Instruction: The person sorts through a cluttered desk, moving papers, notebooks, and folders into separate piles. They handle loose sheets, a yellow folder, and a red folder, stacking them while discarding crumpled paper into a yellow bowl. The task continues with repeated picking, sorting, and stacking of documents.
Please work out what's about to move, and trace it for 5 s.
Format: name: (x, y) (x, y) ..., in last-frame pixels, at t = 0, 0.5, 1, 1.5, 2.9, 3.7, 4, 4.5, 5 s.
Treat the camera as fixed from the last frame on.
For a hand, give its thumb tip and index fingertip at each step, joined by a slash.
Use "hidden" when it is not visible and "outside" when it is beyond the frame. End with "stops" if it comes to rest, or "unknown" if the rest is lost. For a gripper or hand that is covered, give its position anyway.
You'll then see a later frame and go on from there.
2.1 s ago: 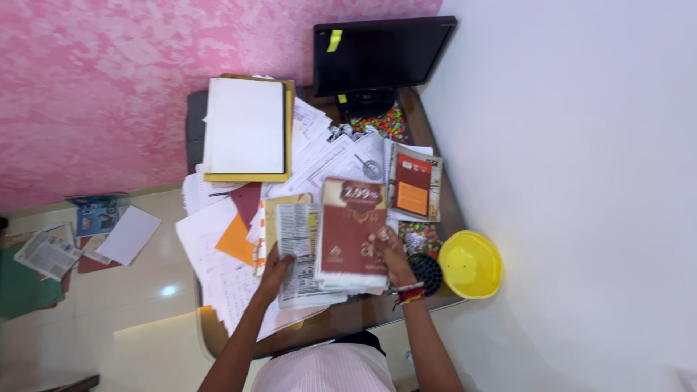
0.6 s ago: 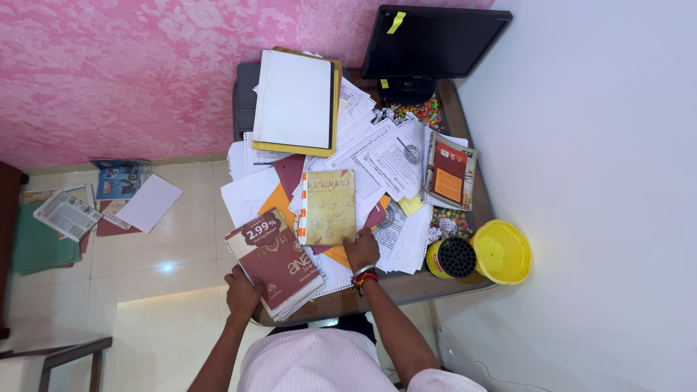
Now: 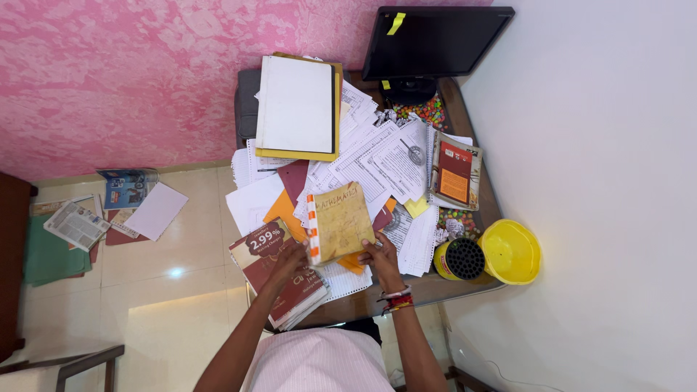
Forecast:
tan mathematics notebook: (340, 222) (280, 264) (274, 262) (272, 271) stops
yellow holder with black perforated top: (463, 259) (463, 259) (464, 256) (435, 261) (422, 274) stops
crumpled paper ball: (441, 235) (441, 235) (441, 235) (441, 235) (477, 242) (487, 260) stops
crumpled paper ball: (454, 228) (454, 228) (454, 228) (454, 228) (507, 258) stops
notebook stack with red and orange cover: (455, 172) (455, 172) (455, 172) (455, 172) (455, 172) (455, 172) (458, 179) (459, 166) (377, 186)
left hand: (305, 241)/(305, 244) (264, 275)/(256, 261) (266, 282)/(240, 267) (416, 267)/(413, 248) (496, 245)/(500, 229) (451, 226)/(441, 211) (418, 230)/(409, 218) (389, 233)/(382, 223) (348, 217)/(344, 216)
right hand: (364, 241)/(365, 234) (320, 281)/(323, 268) (447, 261)/(466, 255) (429, 282)/(437, 268) (518, 257)/(523, 247) (491, 238)/(493, 231) (458, 201)/(449, 211) (464, 177)/(463, 185) (390, 208)/(389, 213)

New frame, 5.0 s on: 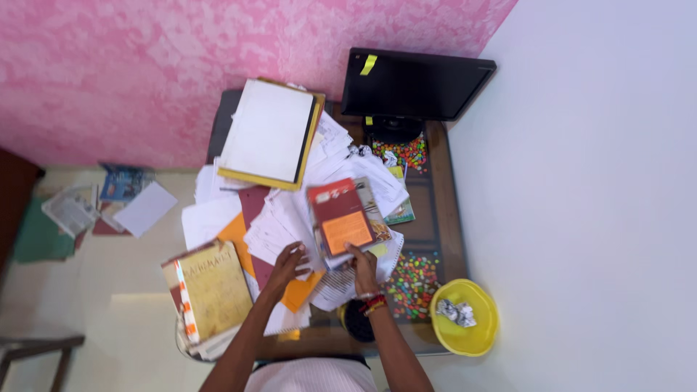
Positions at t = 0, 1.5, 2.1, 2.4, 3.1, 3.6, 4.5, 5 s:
notebook stack with red and orange cover: (344, 218) (439, 228) (439, 228) (439, 228) (439, 228) (439, 228) hidden hidden
bunch of printed white papers: (290, 220) (336, 207) (325, 207) (341, 215) (360, 189) (381, 215) (467, 223) (473, 185)
bunch of white papers with black bars: hidden hidden (295, 229) (295, 229) (295, 229) (295, 229) (295, 229) (311, 233)
left hand: (302, 248)/(302, 244) (276, 254)/(267, 242) (291, 223)/(279, 204) (309, 245)/(306, 224) (339, 216)/(333, 196) (351, 230)/(344, 204) (408, 234)/(401, 212) (296, 232)/(262, 216)
right hand: (347, 245)/(347, 250) (371, 225)/(376, 217) (352, 223)/(376, 213) (372, 243)/(381, 233) (377, 230)/(387, 217) (399, 245)/(407, 230) (468, 250)/(471, 243) (349, 246)/(356, 240)

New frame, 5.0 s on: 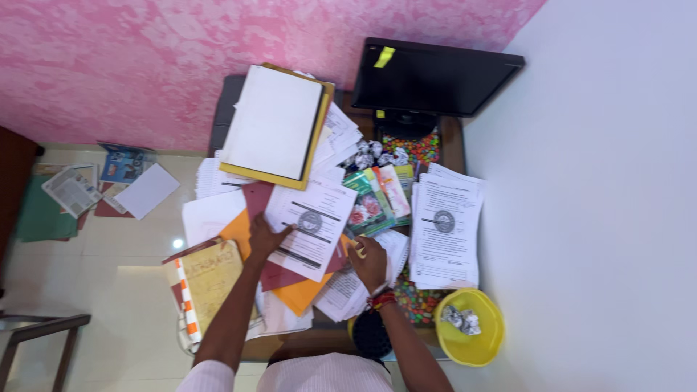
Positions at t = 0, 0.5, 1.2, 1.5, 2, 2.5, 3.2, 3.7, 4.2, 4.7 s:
bunch of white papers with black bars: (309, 225) (324, 229) (443, 235) (467, 233) (458, 230) (458, 230) hidden hidden hidden hidden
bunch of printed white papers: (351, 286) (351, 286) (351, 286) (392, 267) (383, 269) (389, 266) (463, 226) (451, 225) stops
yellow sticky note pad: hidden hidden hidden (372, 248) (372, 248) (366, 244) (356, 253) stops
small crumpled paper scraps: hidden hidden hidden hidden hidden hidden (404, 256) (404, 256) (390, 268) (405, 301)
left hand: (294, 228)/(258, 210) (296, 240)/(298, 239) (399, 241)/(396, 224) (385, 282)/(379, 261) (368, 278)/(364, 254) (368, 256)/(359, 248) (442, 222)/(436, 207) (373, 261)/(376, 242) (352, 295)/(363, 282) (393, 287)/(400, 278)
right hand: (348, 247)/(357, 241) (340, 239)/(344, 233) (455, 272)/(458, 266) (487, 264)/(505, 262) (380, 271)/(380, 269) (398, 263)/(406, 252) (476, 250)/(483, 241) (418, 258)/(418, 246) (385, 270)/(387, 266) (396, 302)/(399, 290)

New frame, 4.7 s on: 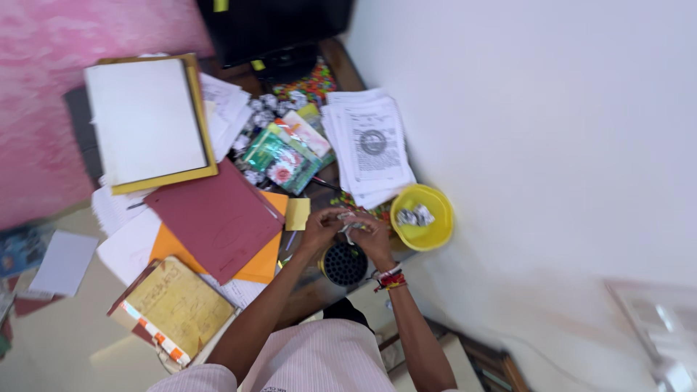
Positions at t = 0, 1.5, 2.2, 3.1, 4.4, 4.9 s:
small crumpled paper scraps: (347, 225) (429, 217) stops
dark red folder: (216, 219) (199, 240) (212, 261) (236, 250) (214, 267) (210, 271)
left hand: (344, 223)/(346, 212) (204, 296)/(191, 285) (211, 269)/(219, 268) (214, 265)/(219, 266) (163, 336)/(129, 327) (245, 279)/(245, 264)
right hand: (350, 233)/(346, 221) (249, 229)/(260, 224) (227, 279)/(228, 265) (266, 227)/(267, 231) (279, 232)/(284, 227) (312, 222)/(317, 216)

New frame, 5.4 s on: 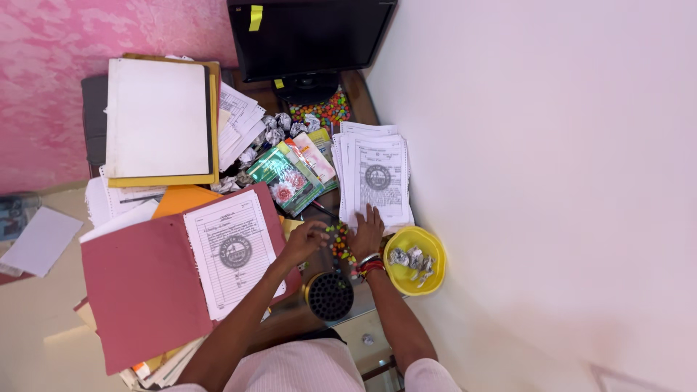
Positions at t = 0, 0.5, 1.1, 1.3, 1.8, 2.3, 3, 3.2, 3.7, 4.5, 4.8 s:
printed sheet with round seal: (378, 177) (350, 202) (221, 249) (230, 257) (211, 264) hidden hidden hidden hidden hidden hidden
printed form with round seal: hidden (385, 185) (366, 185) (354, 191) (256, 240) (230, 254) (229, 252) (229, 252) (229, 252) hidden hidden
blank lined sheet: hidden hidden hidden hidden (336, 187) (336, 187) (369, 178) (370, 180) (378, 175) (224, 245) (224, 252)
sheet with round seal and small figures: hidden hidden hidden hidden hidden hidden hidden hidden hidden (353, 186) (312, 196)
left hand: (322, 234)/(326, 226) (330, 210)/(320, 203) (207, 265)/(203, 259) (220, 267)/(213, 261) (204, 279)/(205, 275) (190, 285)/(194, 279) (313, 226)/(308, 222) (348, 206)/(337, 204) (345, 193)/(341, 190) (200, 280)/(191, 278) (204, 290)/(182, 290)
right hand: (352, 227)/(358, 216) (338, 251)/(350, 245) (349, 210)/(355, 209) (337, 211)/(347, 214) (231, 270)/(230, 267) (216, 276)/(227, 272) (358, 216)/(370, 222) (384, 199)/(391, 207) (392, 211)/(396, 215) (332, 219)/(349, 220) (297, 225)/(311, 228)

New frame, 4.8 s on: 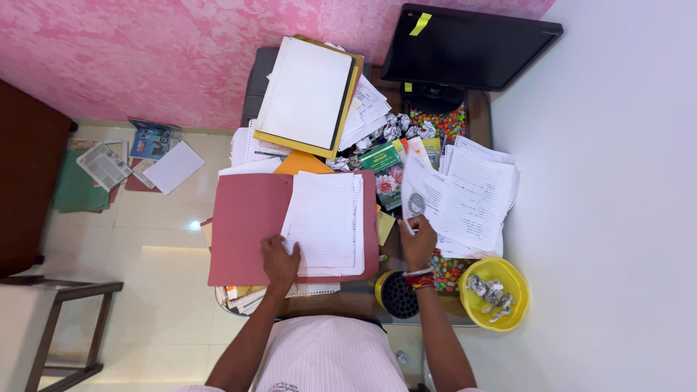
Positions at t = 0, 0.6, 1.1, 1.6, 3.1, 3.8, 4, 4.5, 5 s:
blank lined sheet: (323, 220) (308, 218) hidden hidden hidden hidden hidden hidden hidden
sheet with round seal and small figures: (423, 199) (355, 212) (325, 224) (336, 224) hidden hidden hidden hidden hidden
handwritten lined sheet: (475, 203) (475, 203) (475, 203) (472, 206) (320, 226) (311, 210) (311, 210) (311, 210) hidden
printed sheet with round seal: hidden hidden hidden hidden (374, 214) (331, 220) (335, 221) (335, 221) hidden
sheet with round seal and black bars: hidden hidden hidden hidden (477, 200) (483, 204) (472, 209) (409, 212) (340, 222)
left hand: (296, 246)/(279, 239) (317, 246)/(307, 242) (306, 237)/(298, 226) (338, 237)/(324, 218) (331, 221)/(319, 221) (309, 230)/(290, 219) (320, 222)/(302, 206) (383, 223)/(379, 219) (318, 234)/(308, 228)
right hand: (400, 220)/(411, 227) (339, 251)/(341, 244) (407, 230)/(415, 230) (436, 229)/(440, 231) (348, 253)/(349, 247) (444, 232)/(448, 228) (432, 234)/(442, 241) (419, 238)/(417, 240) (441, 229)/(447, 230)

